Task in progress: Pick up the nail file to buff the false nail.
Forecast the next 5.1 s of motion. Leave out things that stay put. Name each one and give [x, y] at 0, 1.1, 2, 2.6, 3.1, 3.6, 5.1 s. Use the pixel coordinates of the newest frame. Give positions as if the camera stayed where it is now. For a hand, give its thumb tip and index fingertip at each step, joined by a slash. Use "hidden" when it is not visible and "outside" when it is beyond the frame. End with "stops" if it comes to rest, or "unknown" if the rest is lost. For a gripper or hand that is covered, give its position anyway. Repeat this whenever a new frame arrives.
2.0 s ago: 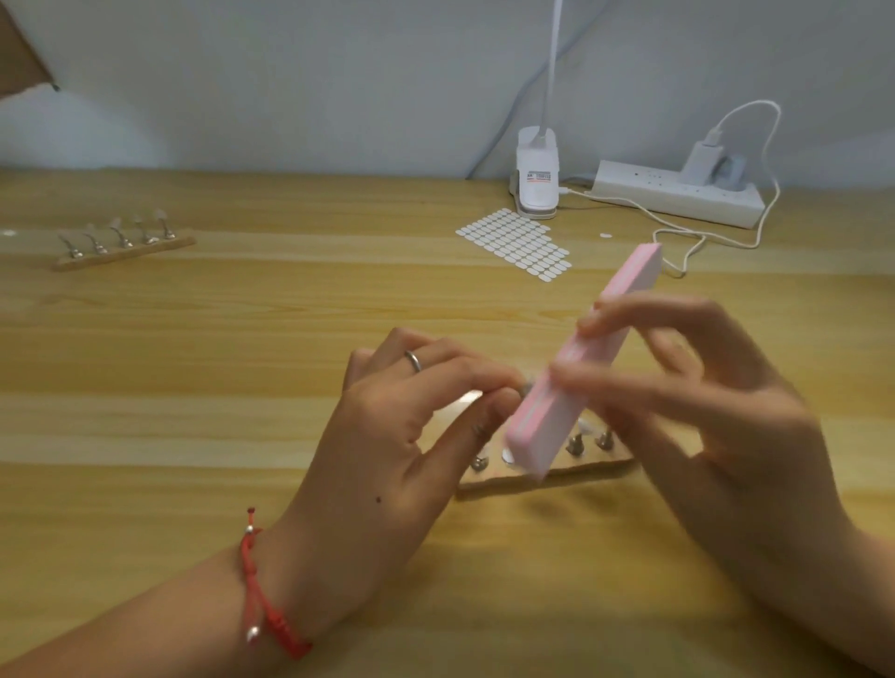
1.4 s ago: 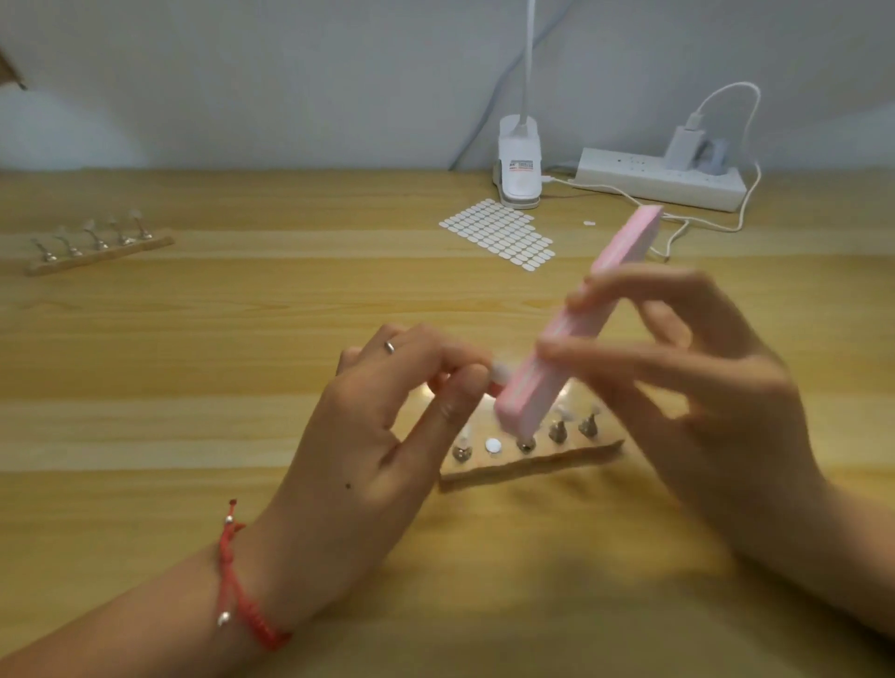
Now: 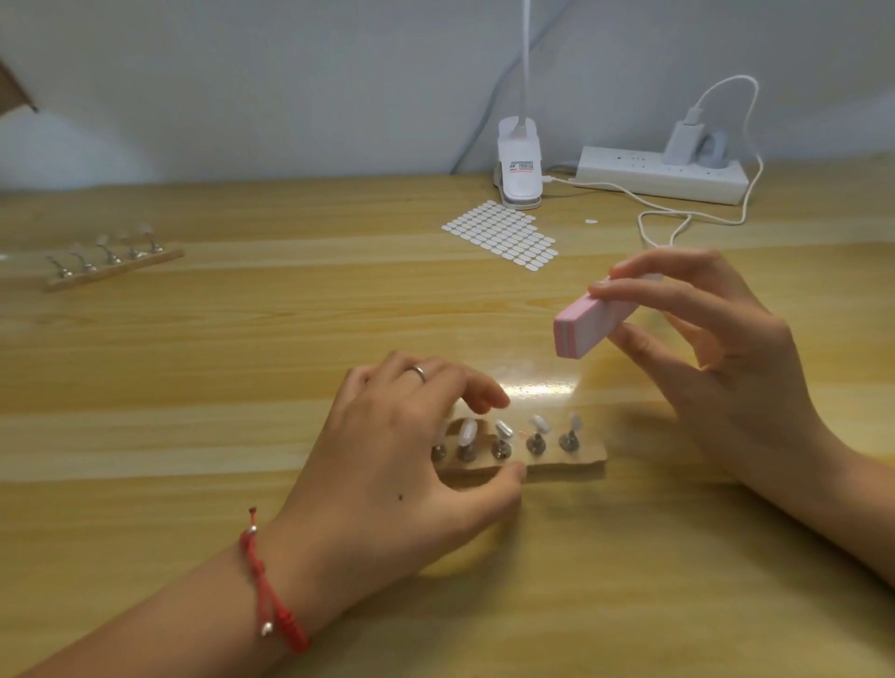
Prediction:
pink nail buffer file: [604, 313] [573, 340] [535, 384] [597, 309] [571, 335] [603, 291] [519, 390]
false nail on metal stand: [502, 439] [504, 392] [500, 375] [498, 363] [510, 382] [522, 382] hidden
left hand: [529, 470]/[514, 410] [511, 394]/[527, 381] [507, 381]/[525, 376] [504, 383]/[508, 372] [511, 396]/[527, 380] [518, 400]/[536, 393] [516, 395]/[534, 343]
right hand: [612, 332]/[600, 281] [579, 386]/[542, 345] [563, 386]/[512, 372] [587, 339]/[572, 297] [550, 384]/[515, 372] [577, 363]/[550, 335] [526, 428]/[480, 430]

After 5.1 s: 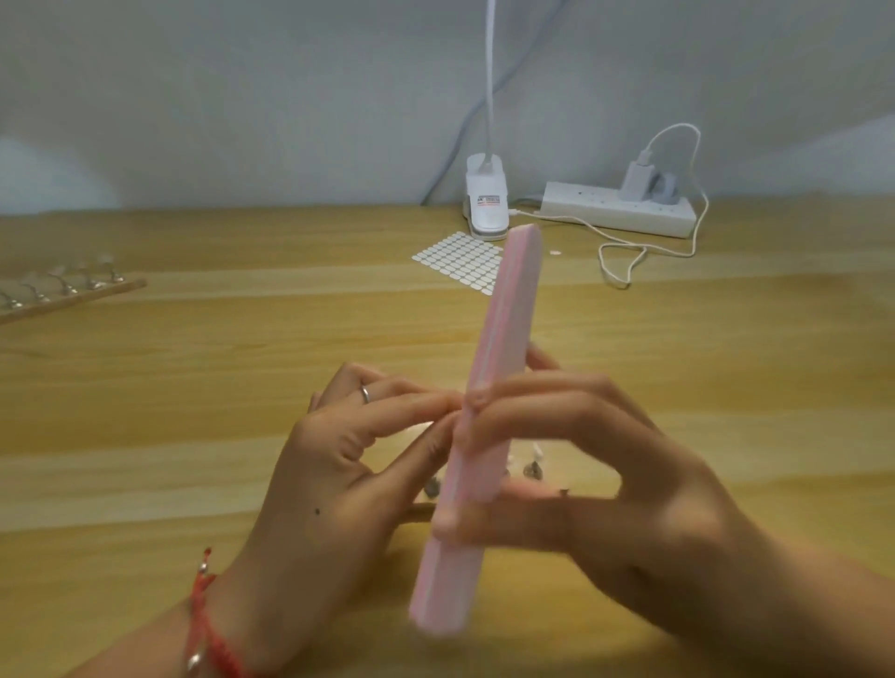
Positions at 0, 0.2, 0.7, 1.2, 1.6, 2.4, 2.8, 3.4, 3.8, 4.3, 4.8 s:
pink nail buffer file: [482, 426] [473, 466] [586, 313] [557, 343] [533, 365] [556, 330] [545, 349] [532, 358] [569, 328] [581, 316] [561, 314]
false nail on metal stand: hidden hidden [473, 399] [435, 386] [473, 415] [488, 401] [483, 406] [474, 421] [476, 412] [481, 413] [482, 406]
left hand: [479, 433]/[496, 381] [479, 454]/[495, 414] [468, 418]/[480, 396] [448, 402]/[453, 384] [471, 447]/[482, 411] [477, 434]/[500, 408] [476, 423]/[499, 399] [475, 417]/[486, 406] [480, 444]/[484, 404] [488, 457]/[486, 410] [476, 441]/[493, 408]
right hand: [490, 464]/[445, 467] [469, 494]/[435, 461] [573, 348]/[554, 315] [562, 380]/[531, 355] [531, 422]/[480, 413] [533, 395]/[491, 391] [522, 404]/[482, 402] [525, 419]/[479, 418] [558, 377]/[536, 348] [567, 365]/[545, 337] [538, 387]/[488, 379]

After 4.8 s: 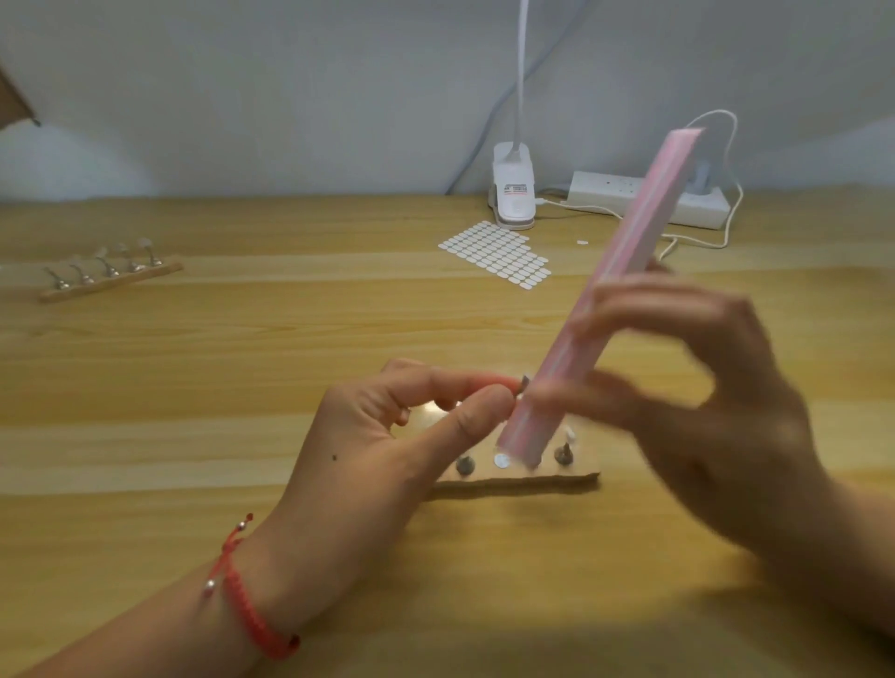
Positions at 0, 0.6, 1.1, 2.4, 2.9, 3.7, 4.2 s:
pink nail buffer file: [601, 296] [554, 370] [543, 383] [519, 434] [619, 304] [593, 336] [591, 342]
false nail on metal stand: [523, 383] [513, 393] [505, 412] hidden [501, 394] [509, 450] [514, 458]
left hand: [519, 416]/[532, 386] [509, 399]/[461, 371] [497, 395]/[488, 393] [506, 408]/[490, 407] [494, 388]/[420, 395] [535, 471]/[491, 414] [477, 467]/[473, 414]
right hand: [574, 369]/[527, 359] [553, 413]/[506, 407] [554, 411]/[498, 422] [542, 435]/[489, 442] [615, 333]/[611, 277] [601, 351]/[583, 304] [602, 356]/[584, 310]

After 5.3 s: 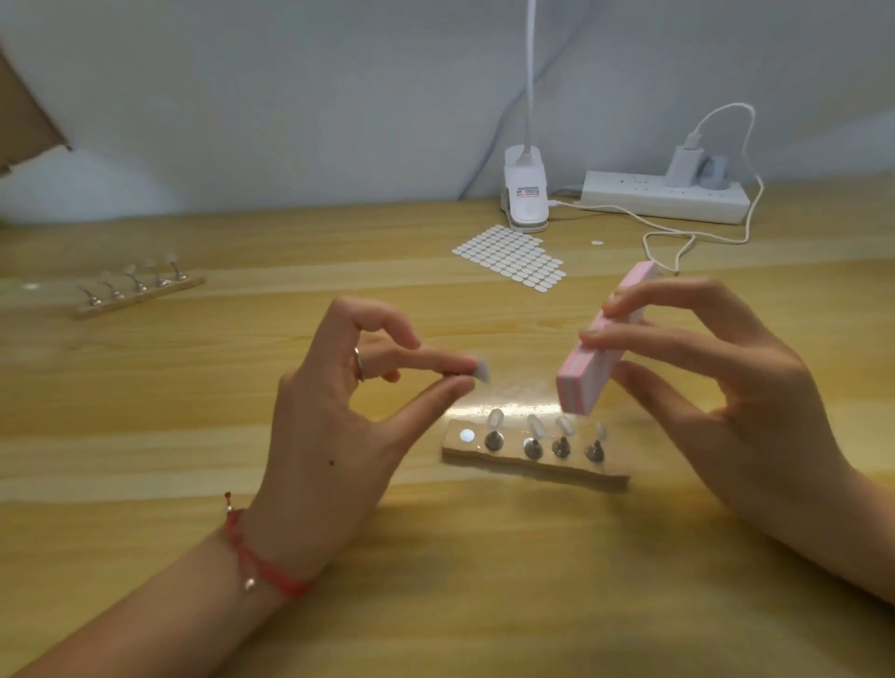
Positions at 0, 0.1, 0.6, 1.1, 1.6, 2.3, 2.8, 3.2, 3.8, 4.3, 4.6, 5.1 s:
pink nail buffer file: [607, 337] [582, 372] [544, 407] [540, 411] [549, 388] [648, 296] [589, 331] [548, 396] [589, 342] [581, 350] [605, 313] [653, 305]
false nail on metal stand: [480, 370] [500, 389] hidden hidden hidden [516, 392] [519, 396] [522, 399] [525, 405] [491, 393] [474, 387] [450, 379]
left hand: [487, 367]/[413, 329] [502, 380]/[423, 336] [534, 427]/[434, 382] [527, 426]/[427, 378] [526, 423]/[431, 387] [516, 408]/[410, 373] [545, 422]/[436, 383] [542, 434]/[432, 388] [527, 423]/[429, 383] [538, 421]/[435, 395] [533, 414]/[429, 384] [465, 382]/[405, 357]
right hand: [602, 370]/[593, 319] [594, 399]/[559, 382] [591, 408]/[520, 415] [586, 414]/[514, 424] [577, 404]/[514, 414] [642, 329]/[629, 275] [575, 391]/[537, 394] [540, 432]/[494, 427] [599, 380]/[544, 374] [586, 389]/[522, 396] [602, 354]/[554, 334] [644, 333]/[627, 289]

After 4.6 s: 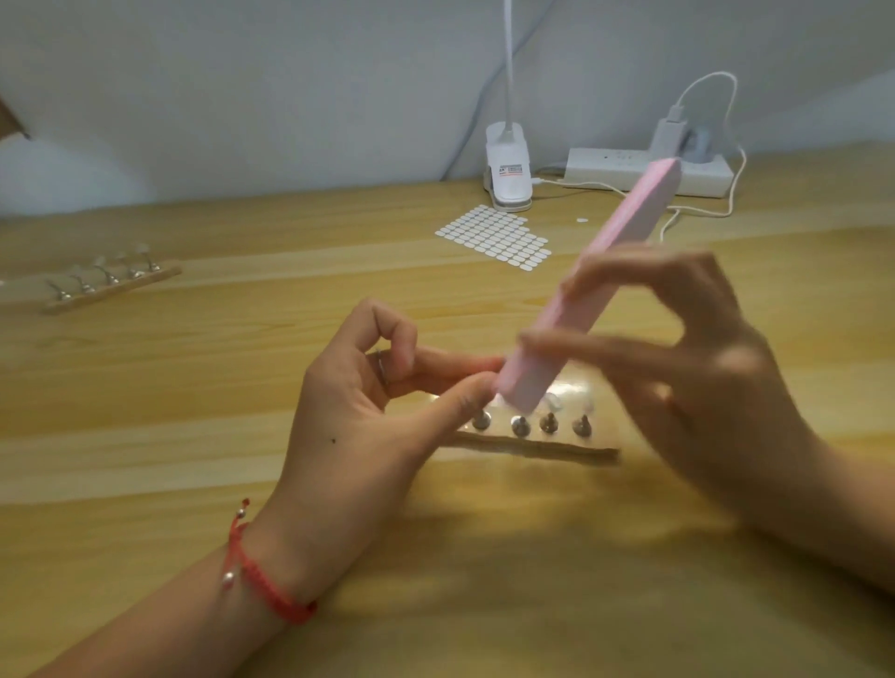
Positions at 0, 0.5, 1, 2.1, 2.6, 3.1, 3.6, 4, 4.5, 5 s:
pink nail buffer file: [589, 285] [638, 277] [620, 289] [615, 292] [613, 296] [607, 304] [583, 328] [578, 329] [545, 368] [536, 370]
false nail on metal stand: [520, 424] [520, 424] [520, 424] [499, 436] [495, 447] stops
false nail on metal stand: [459, 366] [434, 359] [456, 400] hidden hidden hidden hidden hidden hidden hidden
false nail on metal stand: [550, 415] [550, 415] [550, 415] [550, 415] [534, 417] [552, 430] [505, 359] hidden hidden hidden
wooden nail stand base: [524, 432] [524, 432] [524, 432] [494, 448] [502, 451] stops
left hand: [518, 390]/[411, 363] [450, 362]/[387, 337] [471, 418]/[446, 353] [543, 463]/[518, 390] [558, 454]/[528, 435] [556, 437]/[546, 427] [517, 373]/[517, 329] [510, 371]/[546, 358] [506, 372]/[525, 362] [518, 374]/[537, 350]
right hand: [588, 328]/[538, 308] [629, 307]/[611, 262] [616, 324]/[595, 279] [611, 327]/[582, 300] [610, 326]/[583, 300] [614, 324]/[576, 311] [591, 353]/[551, 338] [590, 362]/[540, 352] [579, 374]/[516, 374] [572, 380]/[508, 386]

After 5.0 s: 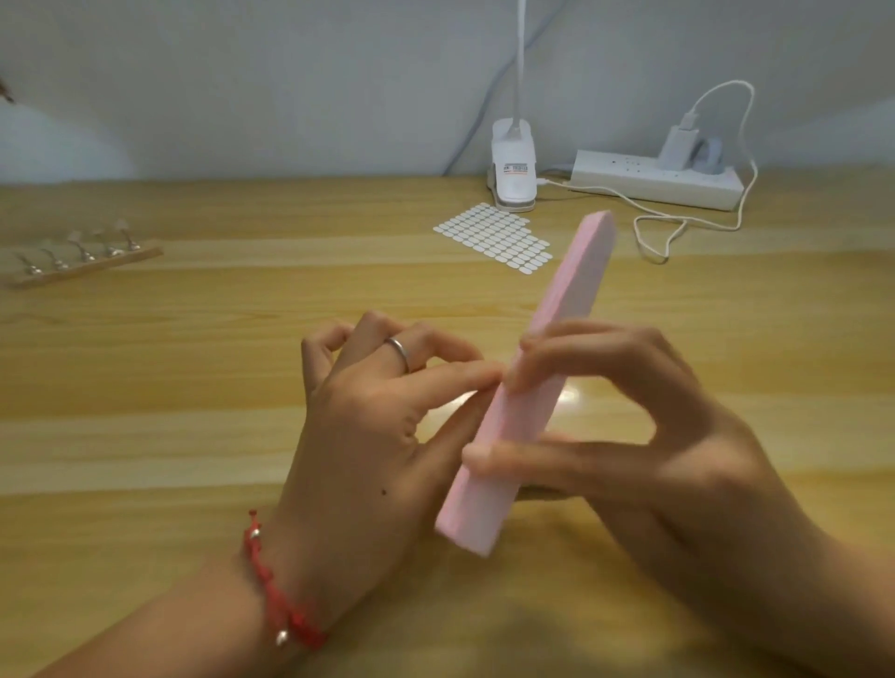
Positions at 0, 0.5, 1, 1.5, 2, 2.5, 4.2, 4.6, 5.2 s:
pink nail buffer file: [529, 383] [531, 382] [545, 359] [635, 269] [603, 297] [596, 303] [518, 438] [571, 333] [609, 296]
left hand: [509, 387]/[532, 361] [505, 388]/[531, 361] [495, 378]/[522, 366] [511, 382]/[542, 395] [502, 377]/[533, 374] [503, 378]/[533, 371] [501, 383]/[534, 363] [511, 382]/[531, 351] [502, 388]/[519, 369]
right hand: [567, 396]/[498, 399] [562, 393]/[501, 388] [563, 388]/[523, 353] [576, 357]/[557, 323] [554, 370]/[525, 339] [571, 365]/[538, 339] [506, 470]/[481, 458] [552, 388]/[516, 373] [596, 331]/[586, 280]

